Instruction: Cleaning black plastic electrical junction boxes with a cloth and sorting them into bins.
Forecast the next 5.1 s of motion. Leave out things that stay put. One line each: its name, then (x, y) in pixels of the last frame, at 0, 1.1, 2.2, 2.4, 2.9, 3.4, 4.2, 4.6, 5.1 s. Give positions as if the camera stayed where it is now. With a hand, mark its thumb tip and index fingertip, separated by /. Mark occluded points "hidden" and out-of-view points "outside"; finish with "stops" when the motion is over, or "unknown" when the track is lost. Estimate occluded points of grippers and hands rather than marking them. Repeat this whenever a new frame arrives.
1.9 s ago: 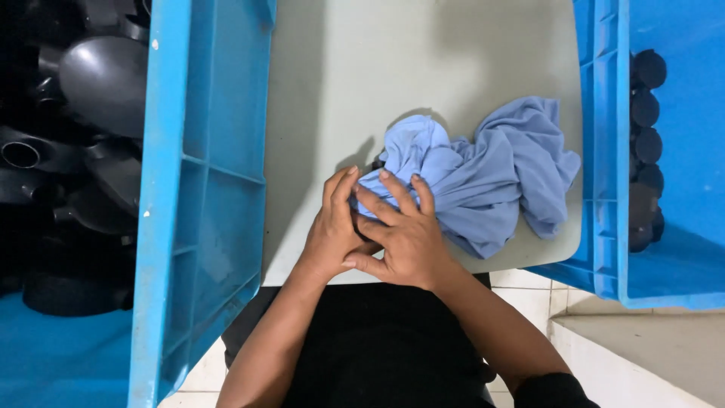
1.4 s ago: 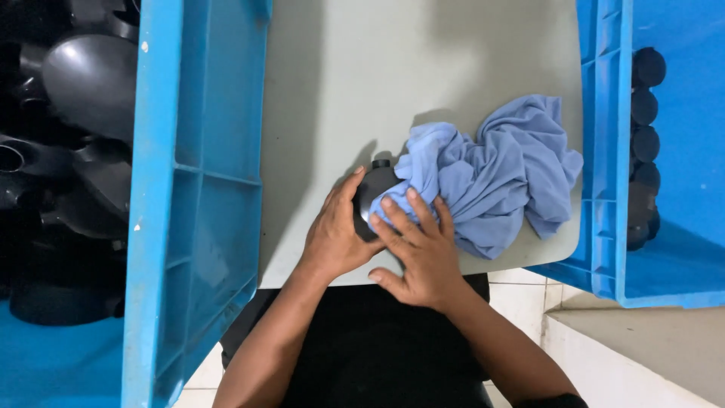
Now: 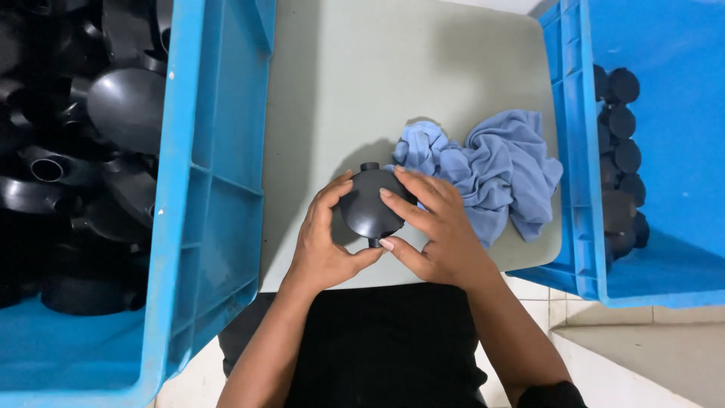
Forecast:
round black junction box: (373, 204) (515, 215) (719, 175) (701, 143) (658, 143) (625, 125) (627, 126) (622, 127) (628, 129)
left hand: (386, 247)/(351, 185) (502, 275)/(495, 184) (712, 173)/outside (712, 133)/(719, 113) (662, 145)/(672, 130) (632, 126)/(639, 116) (587, 141)/(619, 134) (589, 141)/(620, 133) (578, 155)/(624, 126)
right hand: (383, 242)/(379, 194) (509, 258)/(540, 196) (660, 217)/(724, 179) (650, 193)/(695, 152) (627, 186)/(661, 145) (600, 161)/(623, 126) (620, 145)/(635, 120) (621, 149)/(623, 135) (626, 149)/(627, 133)

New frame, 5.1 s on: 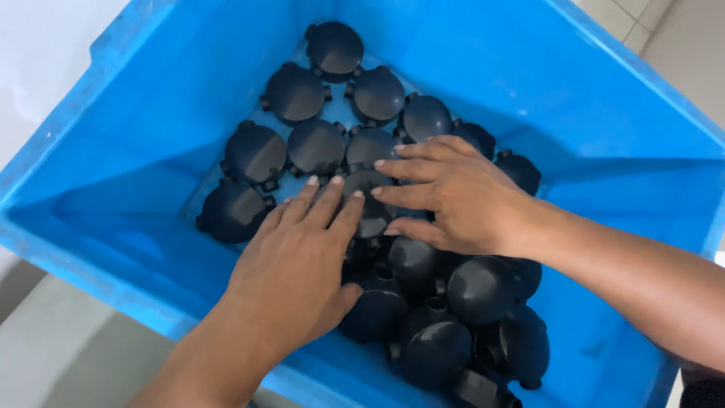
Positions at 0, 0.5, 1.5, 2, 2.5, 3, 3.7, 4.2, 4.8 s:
round black junction box: (368, 202) (368, 201) (367, 202) (378, 260) hidden hidden hidden hidden hidden
left hand: (356, 295)/(360, 195) (362, 302)/(361, 194) (363, 308)/(361, 202) (365, 282)/(368, 240) unknown
right hand: (395, 230)/(375, 195) (394, 234)/(369, 194) (395, 241)/(370, 200) (413, 314)/(380, 261) unknown

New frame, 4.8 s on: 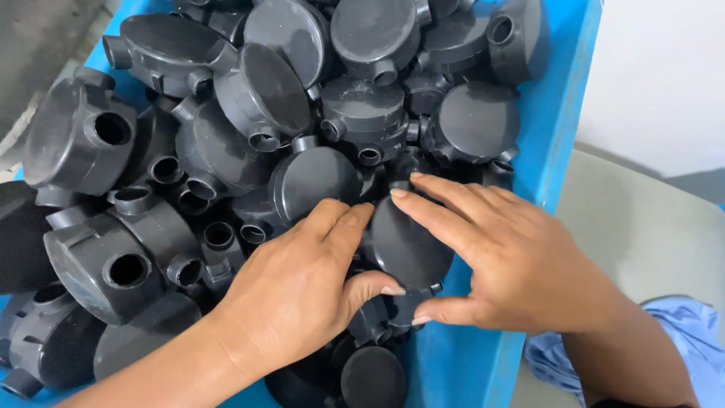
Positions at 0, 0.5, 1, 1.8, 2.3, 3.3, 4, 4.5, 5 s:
light blue cloth: (676, 340) (676, 340) (676, 340) (676, 340) (676, 340) (676, 340) (676, 340) (716, 386) (683, 383)
round black junction box: (410, 238) (407, 241) (409, 252) (409, 253) (431, 241) outside (551, 390) (551, 380) (551, 377)
left hand: (400, 285)/(367, 204) (359, 268)/(358, 255) (388, 316)/(379, 195) (390, 310)/(379, 197) (414, 300)/(406, 183) outside outside/(556, 356) outside/(554, 357) outside/(556, 354)
right hand: (413, 317)/(400, 194) (420, 297)/(404, 199) (427, 302)/(400, 221) (425, 305)/(403, 221) (437, 293)/(437, 218) outside outside/(610, 399) (679, 404)/outside (587, 393)/(597, 381)

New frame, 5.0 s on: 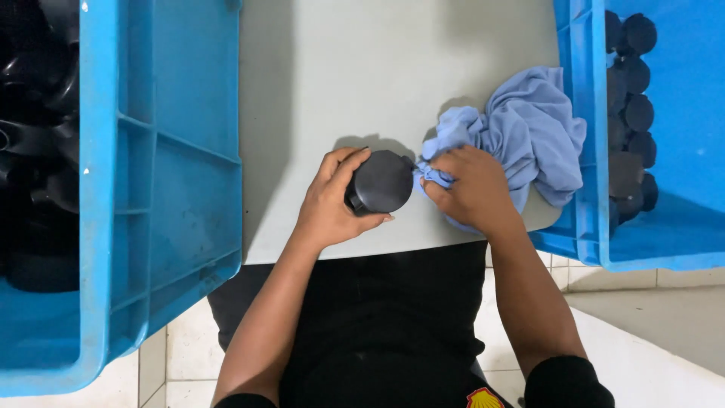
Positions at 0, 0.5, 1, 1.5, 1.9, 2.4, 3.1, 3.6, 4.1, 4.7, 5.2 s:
light blue cloth: (510, 142) (495, 143) (493, 153) (490, 158) stops
round black junction box: (382, 181) (382, 190) (382, 192) (379, 189) (379, 192) (380, 196) stops
left hand: (386, 218)/(369, 152) (385, 229)/(385, 161) (390, 223)/(385, 173) (385, 231)/(381, 176) (393, 228)/(384, 179) (401, 230)/(385, 173) (401, 228)/(386, 174) (390, 229)/(381, 171) (395, 228)/(382, 174) (402, 225)/(382, 178) (378, 222)/(378, 180)
right hand: (425, 186)/(433, 172) (409, 174)/(416, 169) (396, 206)/(390, 177) (403, 201)/(390, 182) (394, 169)/(389, 153) (393, 197)/(383, 181) (406, 218)/(394, 208) (400, 173)/(378, 161) (395, 194)/(385, 179) (397, 216)/(391, 205) (395, 179)/(383, 168)

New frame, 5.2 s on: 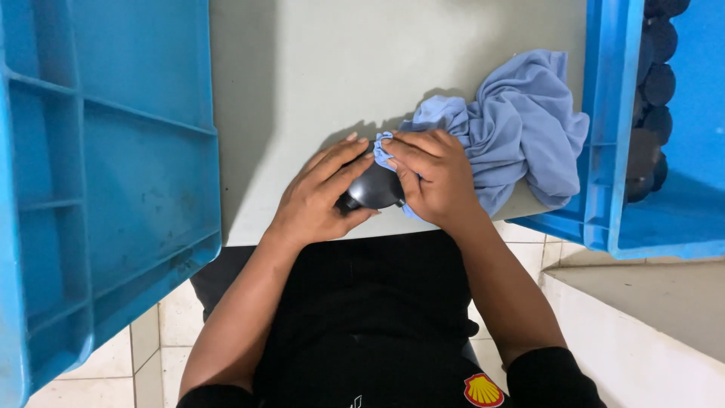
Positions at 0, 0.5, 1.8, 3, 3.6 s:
left hand: (374, 204)/(376, 158) (382, 198)/(374, 159) (390, 206)/(370, 158) (377, 196)/(391, 180) (378, 200)/(387, 181)
right hand: (395, 157)/(381, 145) (392, 188)/(385, 171) (393, 197)/(384, 179) (411, 189)/(396, 179) (399, 156)/(386, 137)

